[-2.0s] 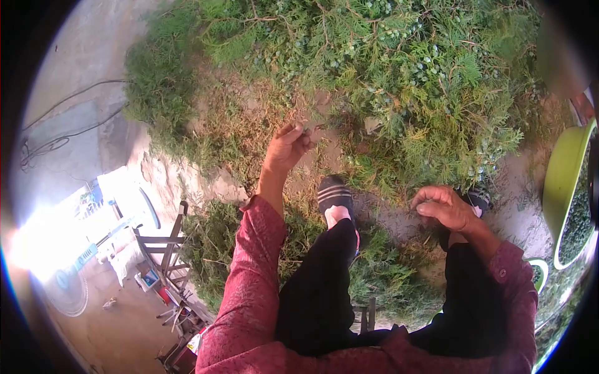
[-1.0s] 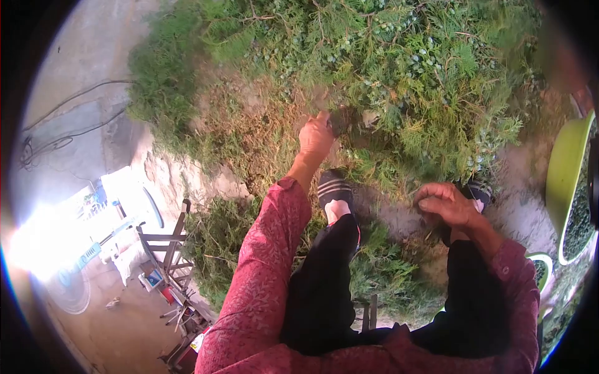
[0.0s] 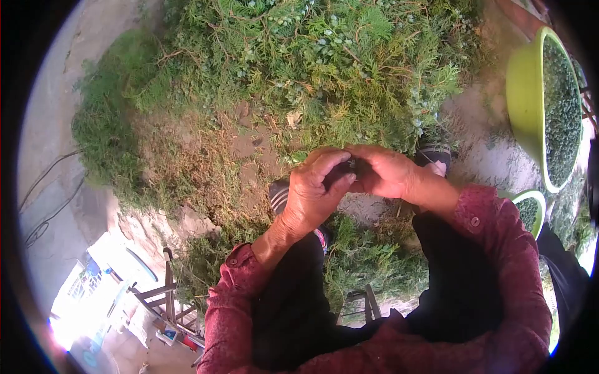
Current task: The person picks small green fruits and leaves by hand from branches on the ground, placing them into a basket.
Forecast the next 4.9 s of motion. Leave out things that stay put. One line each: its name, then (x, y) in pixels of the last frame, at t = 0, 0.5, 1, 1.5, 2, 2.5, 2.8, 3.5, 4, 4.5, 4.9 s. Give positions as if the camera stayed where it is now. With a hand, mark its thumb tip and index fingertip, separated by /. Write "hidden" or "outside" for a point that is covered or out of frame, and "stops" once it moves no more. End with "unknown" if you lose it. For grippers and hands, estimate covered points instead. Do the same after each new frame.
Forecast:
handful of small green fruits: (352, 166) (352, 172) hidden hidden hidden hidden (360, 182) (350, 176) (349, 178) (352, 176) (354, 174)
left hand: (349, 174)/(349, 156) (346, 175)/(340, 166) (352, 179)/(349, 166) (305, 178)/(300, 173) (333, 192)/(334, 188) (356, 202)/(353, 182) (209, 159)/(202, 153) (204, 159)/(199, 156) (185, 158)/(187, 155) (216, 125)/(209, 121) (215, 126)/(212, 122)
right hand: (350, 147)/(336, 153) (348, 155)/(337, 161) (344, 171)/(335, 168) (359, 159)/(354, 161) (359, 166)/(359, 171) (354, 161)/(347, 170) (350, 164)/(350, 173) (337, 161)/(337, 172) (339, 164)/(341, 172) (340, 160)/(341, 168) (343, 160)/(345, 168)

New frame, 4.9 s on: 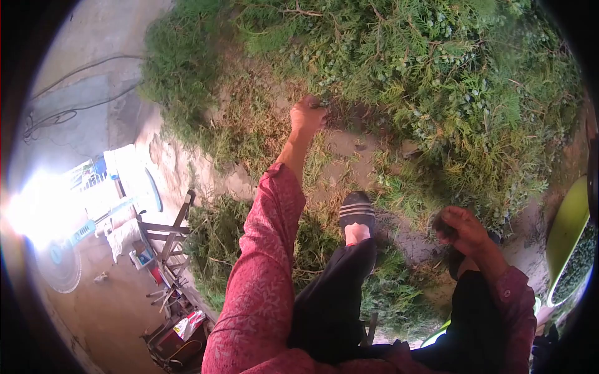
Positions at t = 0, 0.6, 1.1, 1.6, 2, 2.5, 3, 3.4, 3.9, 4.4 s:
handful of small green fruits: (447, 230) (446, 232) (445, 230) (452, 244) (459, 242) (467, 243) (475, 244) (482, 245) hidden hidden
left hand: (325, 109)/(321, 103) (323, 108)/(318, 102) (356, 156)/(362, 148) (407, 174)/(405, 159) (350, 132)/(343, 127) (436, 213)/(436, 205) (455, 244)/(457, 239) (450, 240)/(450, 235) (416, 246)/(416, 244) (381, 174)/(391, 167)
right hand: (445, 214)/(442, 221) (444, 216)/(438, 223) (449, 219)/(438, 224) (449, 231)/(444, 233) (457, 229)/(451, 233) (468, 226)/(460, 226) (465, 247)/(461, 248) (481, 246)/(472, 244) (453, 259)/(458, 262) (453, 255)/(449, 253)

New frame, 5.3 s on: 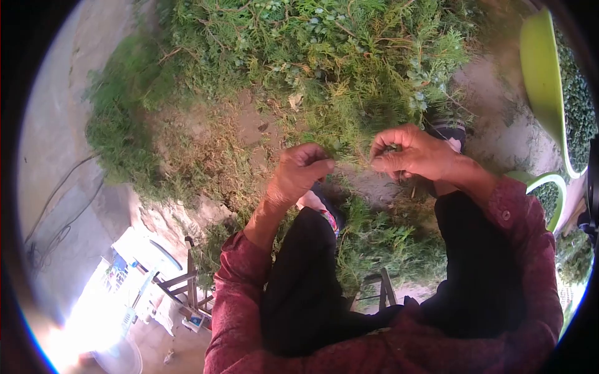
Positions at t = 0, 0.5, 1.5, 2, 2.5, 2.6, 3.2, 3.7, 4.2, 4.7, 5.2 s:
left hand: (329, 163)/(327, 163) (359, 181)/(355, 181) (363, 187)/(361, 186) (366, 180)/(365, 180) (269, 176)/(261, 159) (279, 169)/(269, 149) (311, 150)/(305, 143) (308, 151)/(306, 143) (288, 152)/(291, 146) (279, 153)/(273, 145) (305, 152)/(301, 149)
right hand: (375, 167)/(380, 167) (368, 174)/(370, 156) (376, 169)/(380, 178) (373, 186)/(380, 180) (393, 187)/(388, 194) (387, 190)/(386, 196) (382, 183)/(387, 189) (381, 181)/(387, 188) (377, 182)/(384, 188) (372, 184)/(380, 189) (377, 182)/(384, 187)

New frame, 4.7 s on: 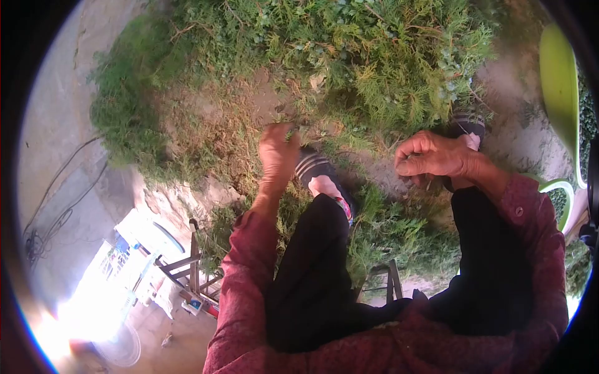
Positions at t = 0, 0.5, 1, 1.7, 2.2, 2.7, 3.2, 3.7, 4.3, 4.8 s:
left hand: (296, 135)/(291, 126) (323, 136)/(319, 132) (356, 131)/(352, 124) (344, 139)/(347, 137) (346, 130)/(350, 127) (365, 133)/(359, 119) (361, 131)/(361, 120) (337, 150)/(336, 138) outside outside
right hand: (400, 172)/(405, 178) (404, 170)/(410, 176) (408, 171)/(413, 178) (407, 170)/(412, 177) (404, 169)/(408, 176) (404, 170)/(408, 176) (401, 169)/(404, 175) (393, 158)/(395, 167) outside outside

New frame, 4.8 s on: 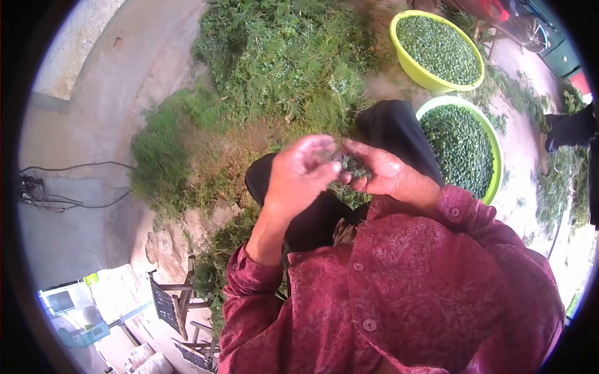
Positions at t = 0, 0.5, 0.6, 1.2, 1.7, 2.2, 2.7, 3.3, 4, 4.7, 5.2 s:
handful of small green fruits: (353, 167) (377, 185) (378, 181) (375, 188) (396, 210) (491, 187) hidden hidden hidden hidden hidden
left hand: (337, 165)/(334, 142) (352, 188)/(347, 171) (358, 195)/(354, 178) (376, 203)/(373, 190) (395, 207)/(391, 205) (362, 171)/(361, 172) (366, 167)/(365, 166) (364, 166)/(362, 168) (288, 110)/(281, 97) (276, 121)/(269, 118) (318, 117)/(317, 123)
right hand: (348, 146)/(339, 157) (365, 164)/(359, 176) (368, 158)/(361, 172) (368, 154)/(358, 168) (382, 170)/(374, 185) (493, 175)/(490, 171) (496, 172)/(499, 166) (362, 179)/(355, 158) (384, 117)/(380, 102) (348, 163)/(350, 164) (326, 105)/(317, 107)

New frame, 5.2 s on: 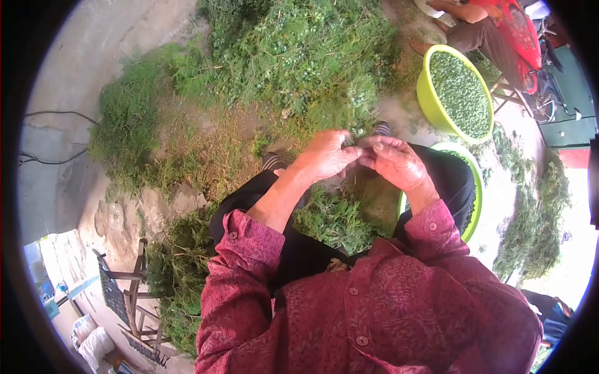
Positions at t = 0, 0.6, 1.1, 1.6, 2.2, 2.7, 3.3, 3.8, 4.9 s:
cypress branch with green fruits: hidden hidden hidden hidden (352, 92) (357, 95) (338, 84) (331, 69) (316, 56)
left hand: (362, 150)/(352, 153) (377, 210)/(366, 212) (345, 203)/(347, 198) (338, 179)/(340, 173) (317, 138)/(317, 116) (367, 112)/(353, 79) (307, 45)/(304, 46) (290, 34)/(287, 37) (273, 33)/(270, 36)
right hand: (382, 143)/(365, 138) (407, 193)/(402, 185) (412, 133)/(411, 123) (319, 160)/(317, 144) (356, 118)/(355, 117) (372, 84)/(362, 84) (410, 37)/(405, 39) (369, 51)/(370, 49) (412, 50)/(413, 62)

